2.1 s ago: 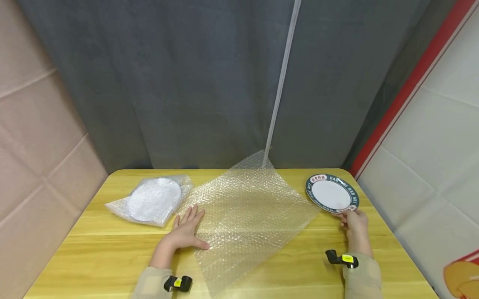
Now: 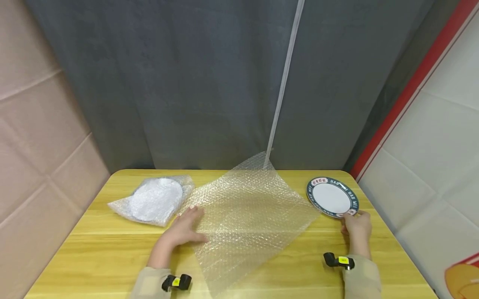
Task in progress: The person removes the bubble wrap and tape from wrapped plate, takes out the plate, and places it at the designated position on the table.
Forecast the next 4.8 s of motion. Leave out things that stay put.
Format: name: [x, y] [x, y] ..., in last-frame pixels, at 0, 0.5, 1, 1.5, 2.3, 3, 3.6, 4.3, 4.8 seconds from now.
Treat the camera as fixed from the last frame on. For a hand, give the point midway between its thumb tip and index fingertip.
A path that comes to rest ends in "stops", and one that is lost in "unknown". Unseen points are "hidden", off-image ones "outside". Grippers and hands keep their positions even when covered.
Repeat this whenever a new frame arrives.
left hand: [203, 225] [198, 215] [192, 209] [180, 204] [150, 202] [135, 197] [130, 195] [126, 190] [125, 190]
right hand: [358, 217] [359, 208] [346, 199] [326, 194] [271, 198] [226, 209] [202, 213] [180, 220] [171, 218]

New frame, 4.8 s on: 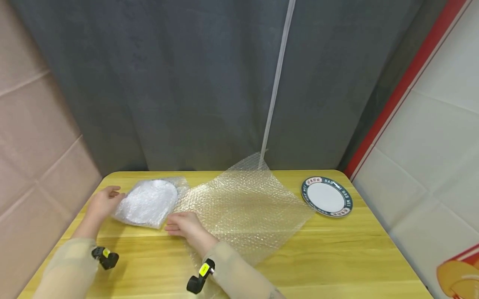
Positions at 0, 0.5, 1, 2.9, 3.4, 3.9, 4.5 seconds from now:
white plate with thin blue rim and center motif: [150, 202] [151, 201] [151, 201] [142, 208] [139, 207] [136, 208] [132, 204]
clear bubble wrap sheet: [150, 203] [151, 202] [151, 202] [141, 208] [138, 207] [135, 208] [132, 205]
right hand: [165, 220] [161, 223] [157, 224] [154, 224] [154, 223] [152, 222] [150, 220]

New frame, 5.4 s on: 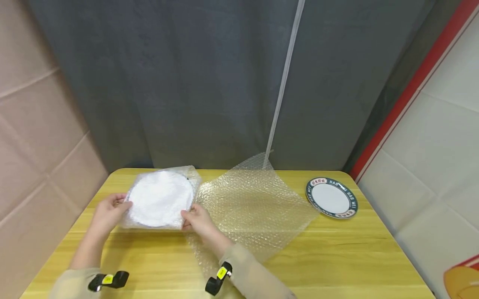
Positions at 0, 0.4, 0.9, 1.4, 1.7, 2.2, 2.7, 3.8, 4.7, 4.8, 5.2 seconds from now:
white plate with thin blue rim and center motif: [160, 199] [173, 199] [188, 199] [202, 201] [210, 201] [223, 203] [231, 206] [237, 208] stops
clear bubble wrap sheet: [160, 199] [173, 199] [188, 199] [202, 201] [210, 202] [223, 204] [231, 206] [237, 209] stops
left hand: [127, 200] [140, 201] [157, 201] [172, 204] [181, 204] [194, 208] [204, 211] [213, 215] stops
right hand: [180, 215] [192, 213] [208, 213] [223, 215] [231, 217] [243, 218] [252, 219] [259, 223] [261, 213] [261, 212] [261, 205]

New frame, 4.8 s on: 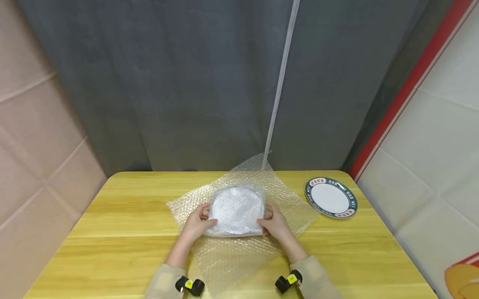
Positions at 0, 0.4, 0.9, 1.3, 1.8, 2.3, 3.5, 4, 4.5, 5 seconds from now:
right hand: [261, 214] [261, 206] [255, 196] [251, 191] [247, 193] stops

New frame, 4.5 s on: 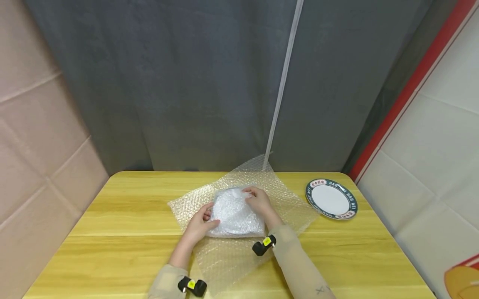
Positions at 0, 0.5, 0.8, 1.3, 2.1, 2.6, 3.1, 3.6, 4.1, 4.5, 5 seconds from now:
left hand: [215, 214] [216, 214] [216, 214] [218, 219] [213, 214] [215, 218] [215, 221] [217, 226] [215, 223] [211, 218] [204, 211]
right hand: [245, 197] [245, 196] [247, 195] [252, 197] [255, 196] [252, 208] [254, 219] [243, 243] [251, 235] [258, 228] [261, 231]

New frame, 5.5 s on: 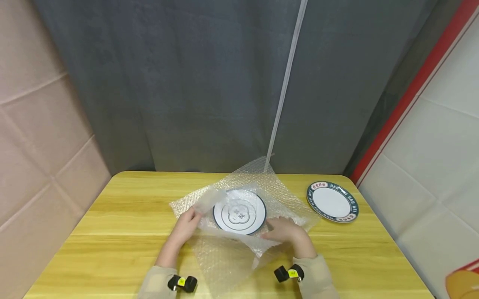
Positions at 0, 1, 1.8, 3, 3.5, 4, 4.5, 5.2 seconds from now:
left hand: [200, 214] [179, 205] [169, 207] [194, 208] [199, 211] [204, 199] [205, 195] [204, 201]

